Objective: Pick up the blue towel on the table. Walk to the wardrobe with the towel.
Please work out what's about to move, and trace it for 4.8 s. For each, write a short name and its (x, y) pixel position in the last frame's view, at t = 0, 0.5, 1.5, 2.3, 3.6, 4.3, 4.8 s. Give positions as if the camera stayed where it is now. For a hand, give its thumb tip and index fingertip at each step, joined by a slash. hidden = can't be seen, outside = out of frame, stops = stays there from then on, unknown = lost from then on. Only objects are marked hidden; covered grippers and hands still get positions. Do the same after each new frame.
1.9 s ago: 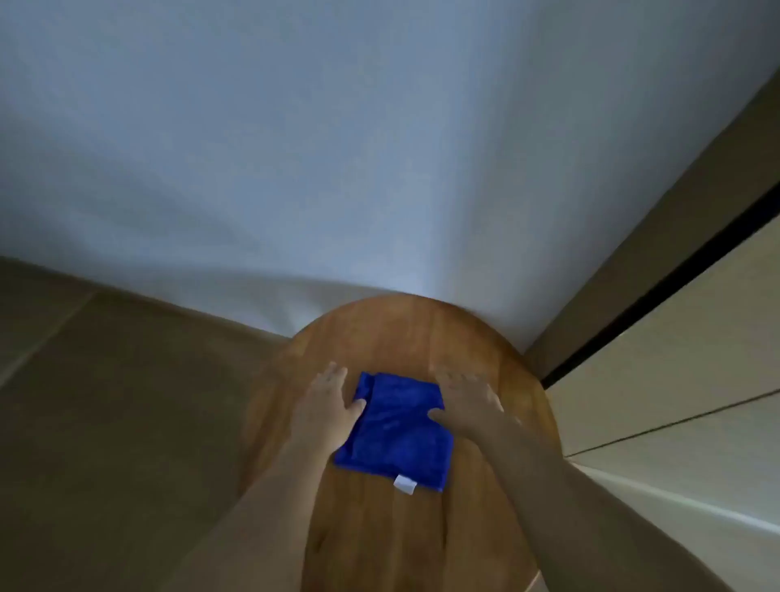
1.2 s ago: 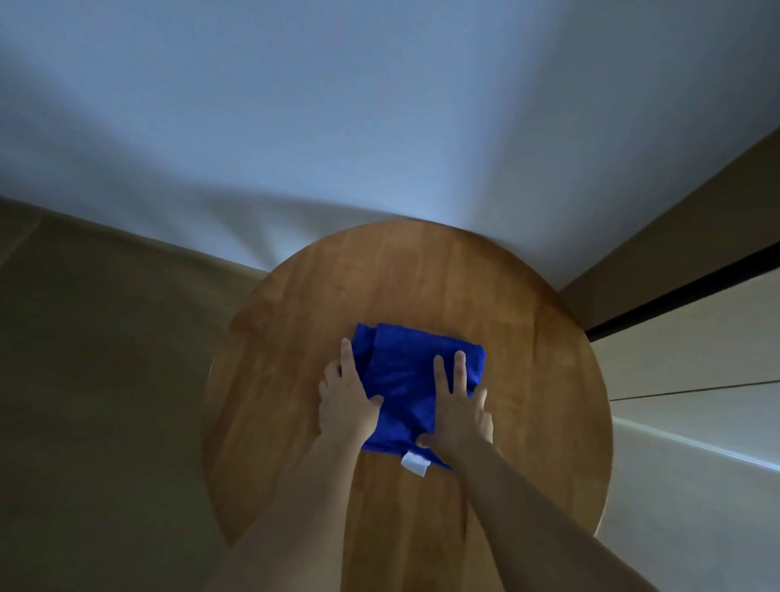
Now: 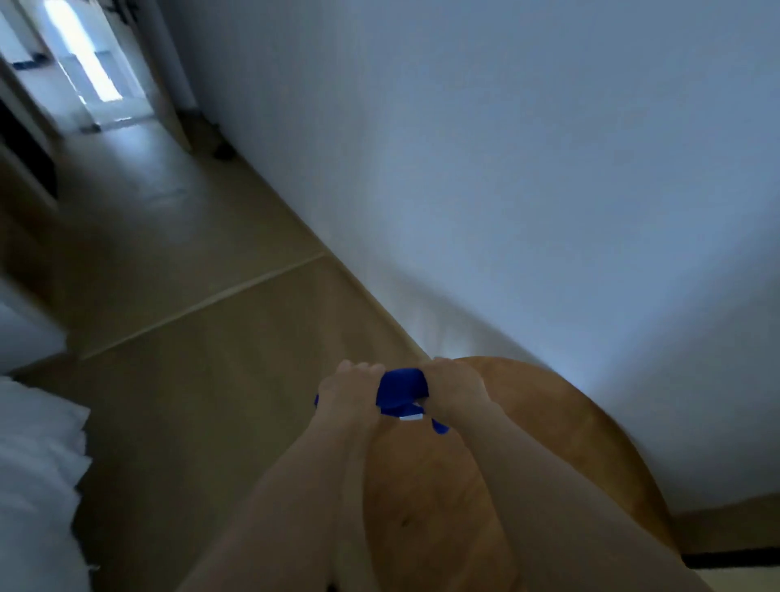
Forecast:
blue towel: (400, 392) (199, 341) (158, 185) (102, 122) (77, 74) outside outside
left hand: (379, 398)/(385, 374) (177, 353)/(187, 334) (145, 196)/(146, 186) (92, 128)/(94, 121) (67, 79)/(69, 76) outside outside
right hand: (426, 391)/(423, 380) (226, 337)/(227, 322) (168, 181)/(166, 175) (109, 114)/(108, 114) (81, 68)/(77, 67) outside outside

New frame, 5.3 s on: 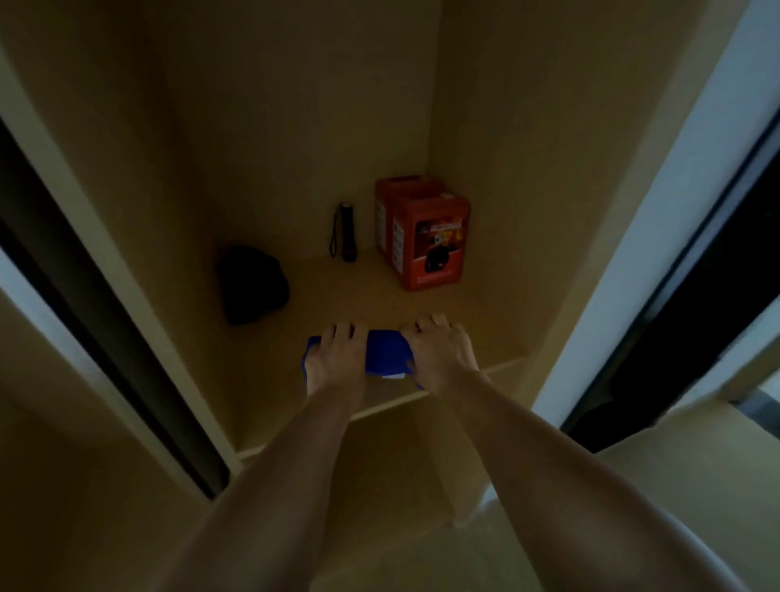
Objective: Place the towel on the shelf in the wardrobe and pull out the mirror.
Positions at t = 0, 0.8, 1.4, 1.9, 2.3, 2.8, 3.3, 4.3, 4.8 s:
blue towel: (384, 353) (350, 355) (357, 359) stops
framed full-length mirror: (91, 366) (91, 366) (91, 366) (124, 237) (133, 244) (86, 294) outside (33, 340) (57, 265)
left hand: (354, 363)/(361, 328) (338, 388)/(330, 336) (227, 449)/(232, 419) (53, 503)/(68, 485) outside outside outside outside outside
right hand: (410, 356)/(399, 326) (372, 372)/(371, 328) (308, 415)/(288, 395) (154, 446)/(160, 385) (124, 438)/(157, 382) (88, 569)/(136, 528) outside outside (348, 483)/(346, 473)

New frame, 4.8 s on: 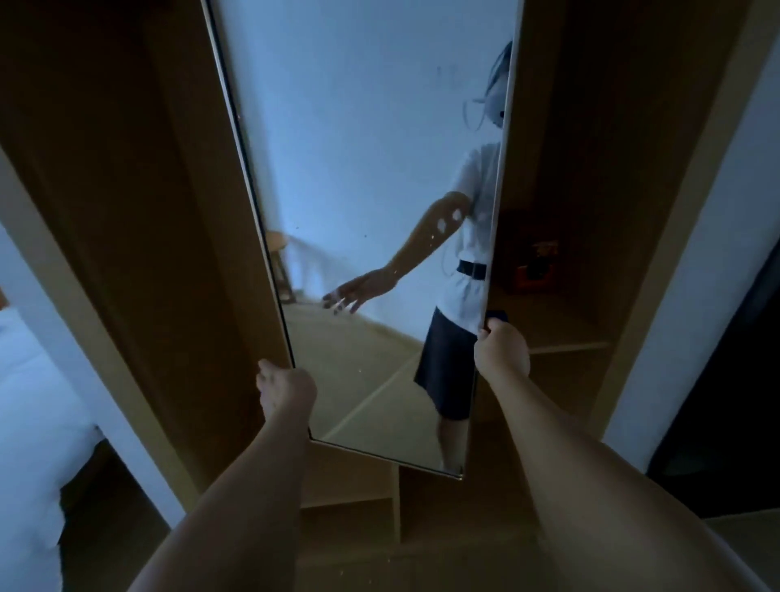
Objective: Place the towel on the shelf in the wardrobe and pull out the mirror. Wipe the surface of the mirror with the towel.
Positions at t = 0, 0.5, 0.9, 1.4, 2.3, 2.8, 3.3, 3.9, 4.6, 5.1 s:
blue towel: (497, 316) (497, 316) (497, 316) (497, 316) (497, 316) (497, 316) (473, 333) (484, 350) (413, 363) (348, 278)
framed full-length mirror: (372, 220) (372, 214) (371, 214) (372, 202) (371, 196) stops
left hand: (285, 374)/(259, 359) (310, 358)/(281, 320) (293, 345)/(261, 320) (297, 335)/(273, 308) unknown
right hand: (485, 328)/(481, 331) (480, 307)/(481, 316) (484, 296)/(479, 309) (455, 288)/(467, 291) (484, 318)/(485, 303) (481, 335)/(480, 304) (469, 332)/(475, 336) (489, 357)/(496, 348) (405, 325)/(409, 338) (318, 225)/(339, 204)

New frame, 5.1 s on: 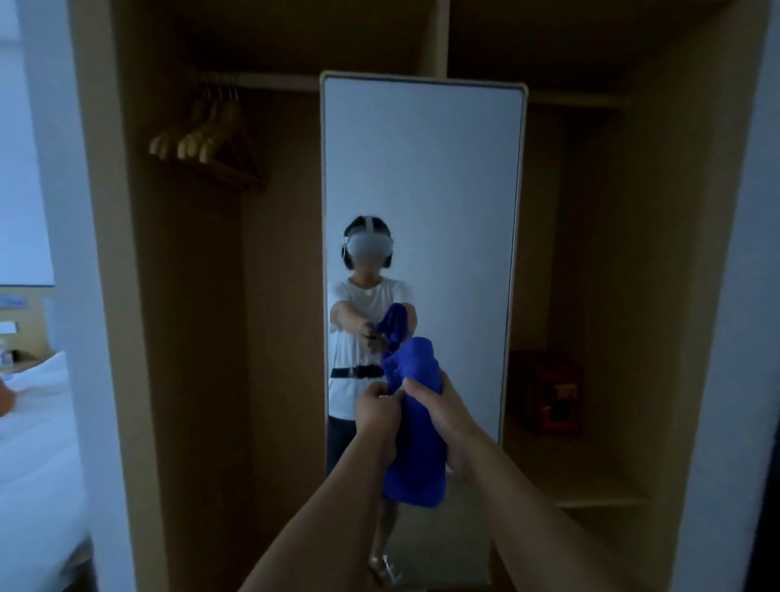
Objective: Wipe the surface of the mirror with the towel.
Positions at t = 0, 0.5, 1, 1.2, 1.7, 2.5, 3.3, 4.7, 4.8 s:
blue towel: (417, 425) (370, 306) (407, 188) (415, 157) (390, 147) (379, 180) (428, 146) (500, 150) (509, 152)
framed full-length mirror: (420, 323) (420, 323) (424, 287) (425, 282) (429, 267) (427, 269) (428, 264) (414, 249) (411, 247)
left hand: (402, 388)/(406, 390) (361, 275)/(370, 276) (312, 196)/(325, 203) (309, 182)/(329, 202) (320, 181)/(338, 197) (319, 185)/(340, 201) (318, 182)/(331, 194) (318, 178)/(338, 209) (387, 150)/(387, 185)
right hand: (399, 379)/(411, 359) (374, 268)/(392, 228) (410, 147)/(414, 115) (414, 127)/(426, 90) (356, 129)/(378, 90) (345, 181)/(342, 138) (397, 132)/(414, 88) (483, 125)/(503, 86) (493, 126)/(512, 87)

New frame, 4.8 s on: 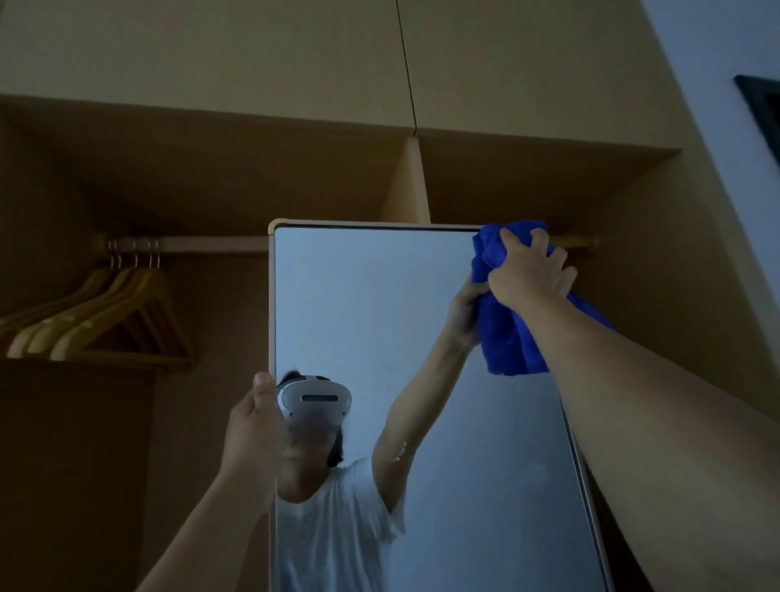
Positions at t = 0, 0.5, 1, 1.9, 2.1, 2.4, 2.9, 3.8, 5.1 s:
blue towel: (526, 297) (519, 333) (419, 354) (410, 431) (403, 436) (376, 336) (376, 422) (404, 377) (542, 358)
framed full-length mirror: (417, 446) (421, 451) (419, 455) (430, 472) (430, 478) (432, 468) (435, 476) (429, 469) (422, 465)
left hand: (377, 312)/(384, 368) (306, 348)/(332, 384) (258, 374)/(288, 409) (260, 376)/(292, 412) (261, 383)/(291, 413) (263, 387)/(289, 411) (263, 393)/(299, 408) (262, 392)/(299, 420) (258, 391)/(290, 427)
right hand: (498, 268)/(510, 225) (482, 298)/(511, 259) (366, 351)/(381, 293) (350, 457)/(345, 402) (341, 466)/(334, 412) (327, 352)/(312, 289) (314, 453)/(298, 408) (357, 399)/(343, 348) (510, 325)/(528, 281)

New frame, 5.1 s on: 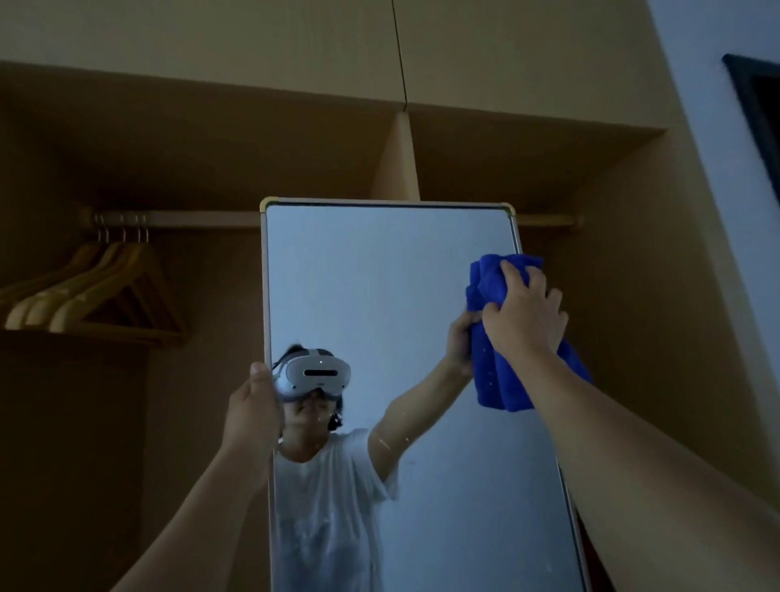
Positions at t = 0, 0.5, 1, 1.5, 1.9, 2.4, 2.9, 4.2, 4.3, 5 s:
blue towel: (522, 330) (528, 367) (520, 299) (517, 369) (503, 438) (521, 395) (445, 431) (387, 564) (383, 526) (379, 572)
framed full-length mirror: (408, 427) (410, 426) (406, 418) (406, 421) (403, 433) (409, 439) (409, 443) (428, 475) stops
left hand: (254, 360)/(285, 393) (253, 360)/(287, 388) (483, 292)/(483, 289) (251, 361)/(280, 397) (252, 360)/(275, 387) (254, 378)/(284, 420) (256, 381)/(279, 409) (264, 447)/(287, 477) stops
right hand: (493, 299)/(511, 258) (497, 334)/(520, 293) (493, 267)/(506, 218) (498, 326)/(517, 285) (476, 397)/(501, 347) (502, 360)/(520, 316) (403, 432)/(410, 376) outside/(312, 564) (337, 547)/(321, 496) outside

